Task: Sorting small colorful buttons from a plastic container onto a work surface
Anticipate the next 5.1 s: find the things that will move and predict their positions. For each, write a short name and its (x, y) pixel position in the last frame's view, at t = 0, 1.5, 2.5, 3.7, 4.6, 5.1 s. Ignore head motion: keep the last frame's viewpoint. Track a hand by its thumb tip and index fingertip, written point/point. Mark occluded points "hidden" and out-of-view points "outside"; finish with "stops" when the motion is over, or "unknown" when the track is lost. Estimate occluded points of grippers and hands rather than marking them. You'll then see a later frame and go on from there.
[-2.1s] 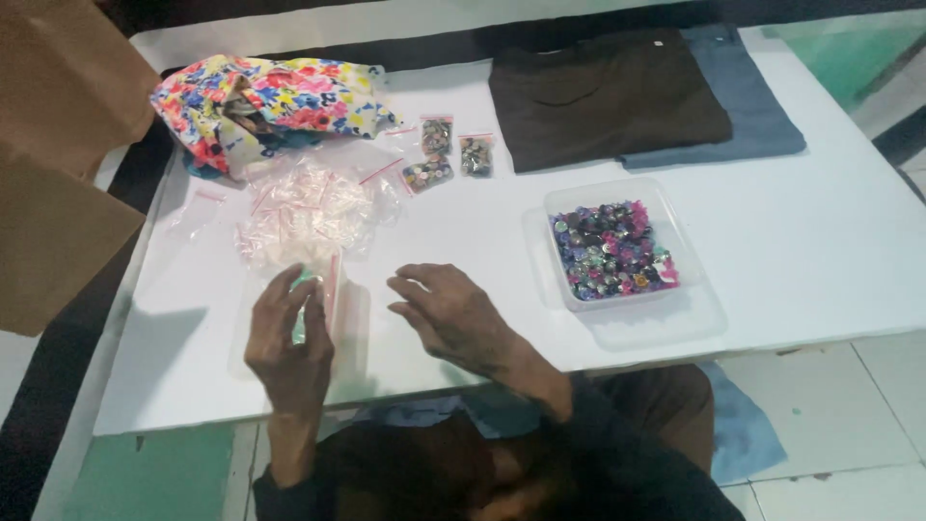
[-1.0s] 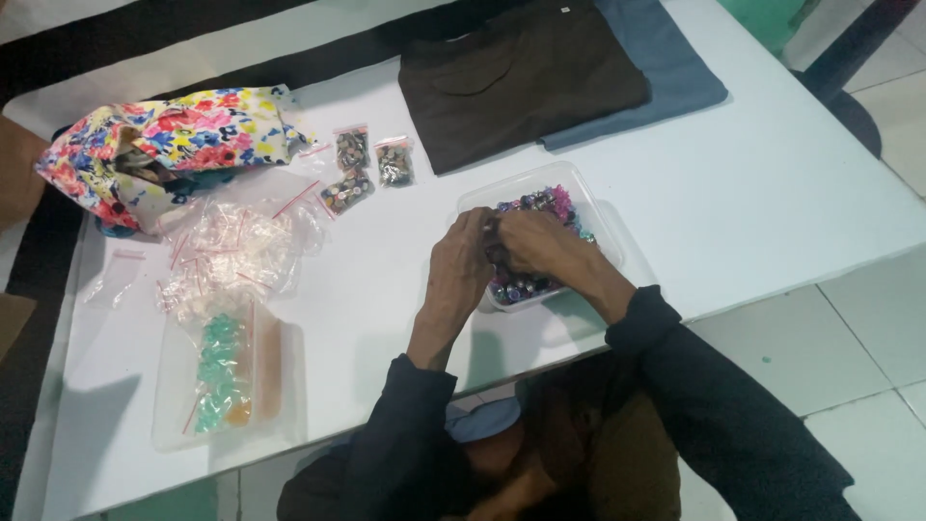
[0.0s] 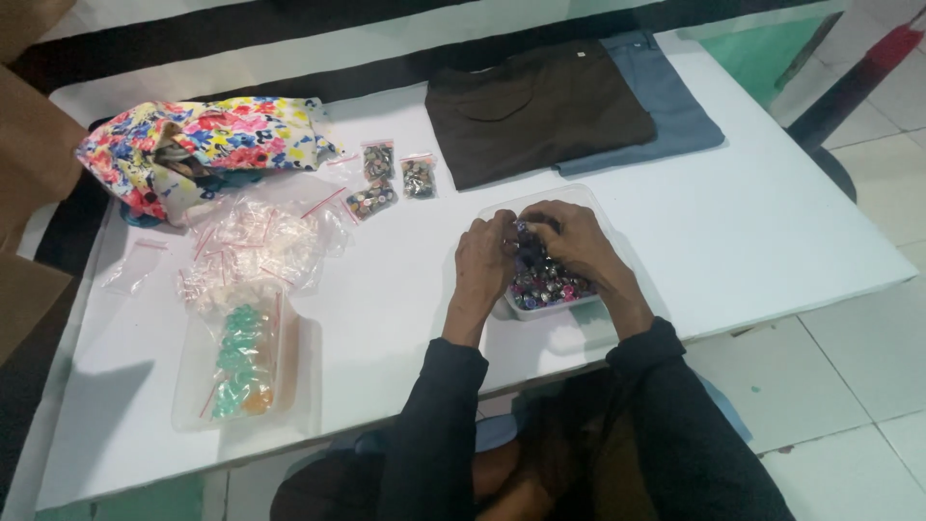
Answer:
small teal buttons: hidden hidden hidden hidden (523, 231) (506, 223)
left hand: (506, 246)/(512, 223) (506, 237)/(510, 232) (508, 242)/(512, 231) (505, 246)/(508, 237) (518, 242)/(516, 233) (505, 225)/(499, 221)
right hand: (529, 225)/(520, 208) (556, 216)/(547, 216) (536, 244)/(531, 237) (529, 228)/(526, 219) (527, 224)/(533, 243) (492, 215)/(485, 216)

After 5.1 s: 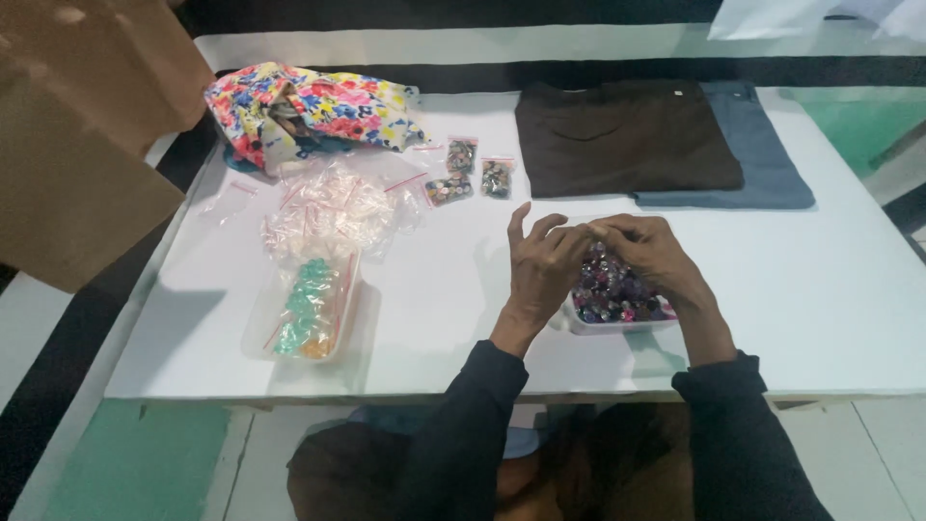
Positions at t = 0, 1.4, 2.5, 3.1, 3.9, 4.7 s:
small teal buttons: (595, 234) (466, 288) (472, 290) stops
left hand: (591, 237)/(587, 232) (466, 297)/(468, 284) (467, 289)/(470, 281) (472, 296)/(469, 279) (605, 310)/(613, 296) (599, 293)/(607, 287)
right hand: (587, 224)/(578, 223) (477, 295)/(467, 280) (478, 297)/(472, 279) (484, 300)/(482, 279) (623, 249)/(609, 250) (643, 266)/(634, 264)

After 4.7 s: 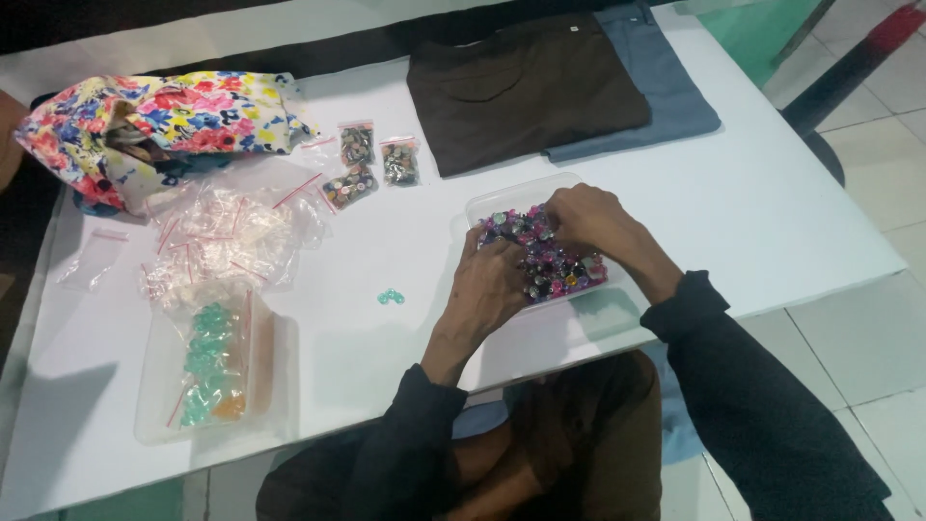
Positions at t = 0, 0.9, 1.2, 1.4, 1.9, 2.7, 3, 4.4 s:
left hand: (520, 276)/(527, 267) (515, 242)/(524, 229) (527, 242)/(524, 220) (523, 237)/(526, 223) (517, 239)/(520, 228) (521, 242)/(526, 232) (521, 240)/(525, 229) (424, 298)/(417, 287)
right hand: (563, 231)/(555, 230) (549, 223)/(536, 220) (529, 224)/(521, 230) (529, 230)/(514, 236) (543, 211)/(537, 207) (541, 214)/(537, 210) (560, 211)/(545, 207) (426, 292)/(420, 281)

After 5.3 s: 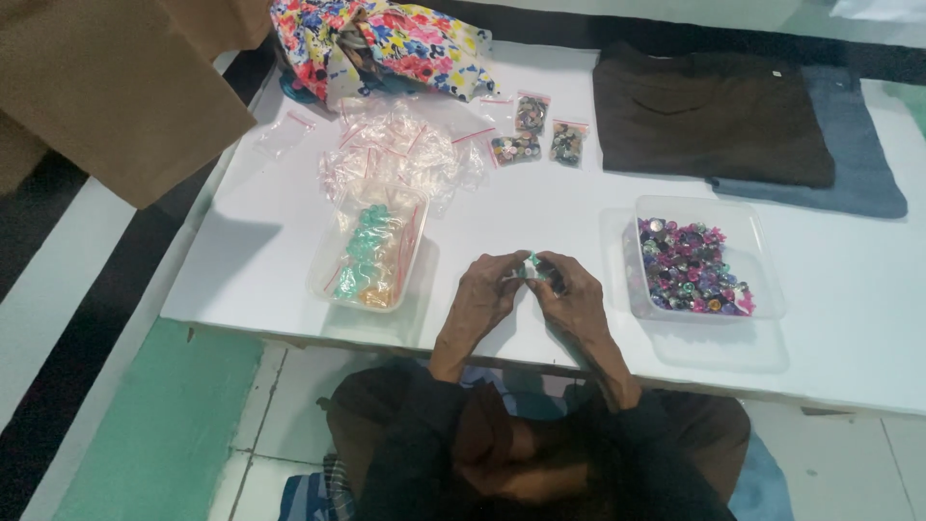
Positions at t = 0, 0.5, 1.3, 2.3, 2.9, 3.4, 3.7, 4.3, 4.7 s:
left hand: (522, 280)/(529, 261) (517, 280)/(517, 252) (549, 275)/(541, 254) (677, 246)/(693, 235) (670, 255)/(686, 246) (716, 244)/(731, 228) (727, 248)/(732, 225) (539, 299)/(537, 288) (528, 277)/(517, 254)
right hand: (530, 278)/(540, 255) (534, 286)/(548, 258) (558, 294)/(571, 267) (726, 242)/(709, 232) (693, 261)/(684, 243) (725, 249)/(723, 229) (729, 243)/(739, 217) (570, 306)/(569, 299) (540, 276)/(549, 247)

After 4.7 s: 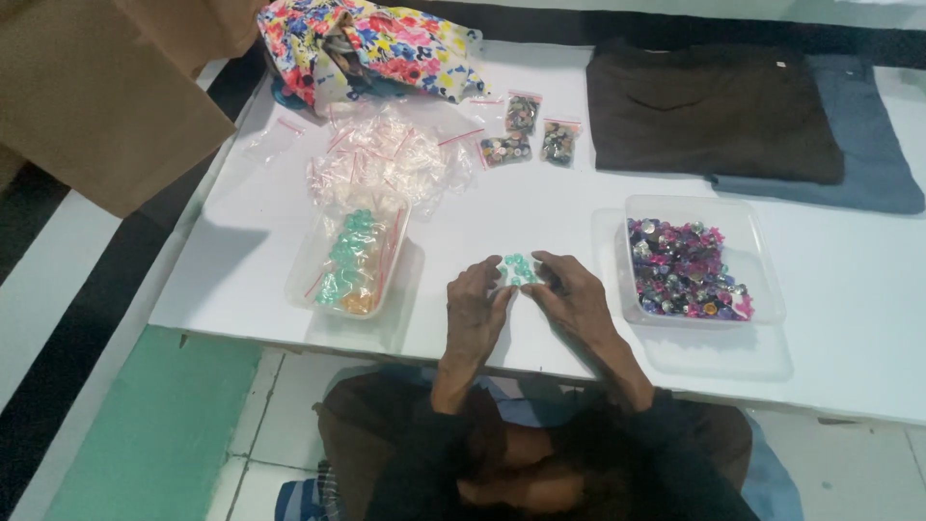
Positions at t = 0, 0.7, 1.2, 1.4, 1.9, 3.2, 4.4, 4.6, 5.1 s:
small clear zip bag: hidden hidden (422, 197) (421, 203) (440, 213) (531, 274) (544, 274) (522, 271) (459, 265)
left hand: (512, 285)/(502, 262) (479, 269)/(481, 246) (422, 263)/(419, 241) (418, 246)/(408, 230) (437, 252)/(428, 229) (543, 260)/(536, 249) (526, 300)/(537, 294) (511, 282)/(517, 275) (448, 268)/(455, 262)
right hand: (527, 283)/(536, 253) (519, 264)/(529, 245) (423, 202)/(415, 182) (409, 207)/(407, 194) (438, 183)/(436, 175) (540, 271)/(539, 267) (567, 295)/(557, 294) (542, 286)/(521, 274) (529, 272)/(532, 255)

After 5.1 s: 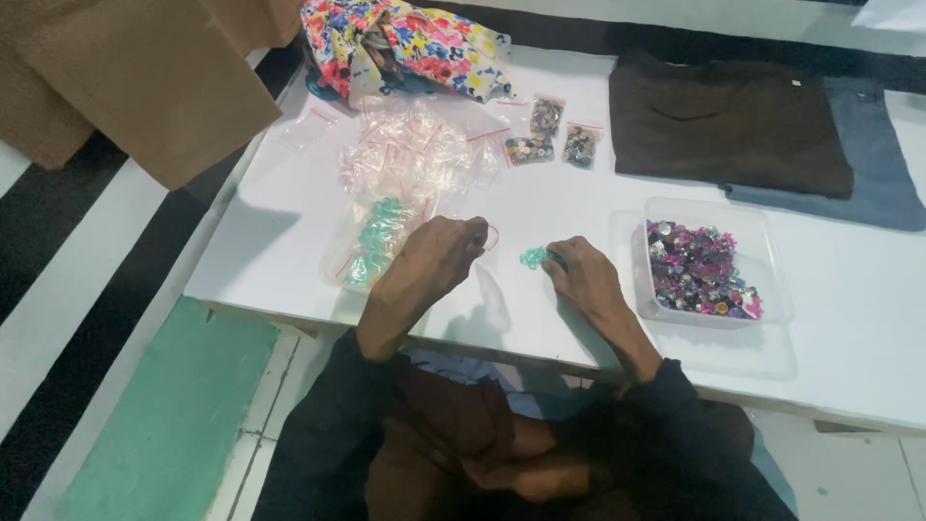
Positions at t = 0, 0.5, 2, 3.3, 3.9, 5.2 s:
small clear zip bag: (486, 249) (510, 247) (532, 247) (511, 243) (510, 242) (522, 250)
left hand: (476, 251)/(483, 246) (496, 241)/(506, 235) (522, 236)/(535, 200) (506, 236)/(515, 206) (504, 239)/(507, 206) (522, 247)/(524, 216)
right hand: (547, 263)/(550, 248) (551, 269)/(549, 258) (549, 234)/(543, 215) (551, 229)/(551, 211) (529, 265)/(529, 248) (535, 247)/(546, 194)

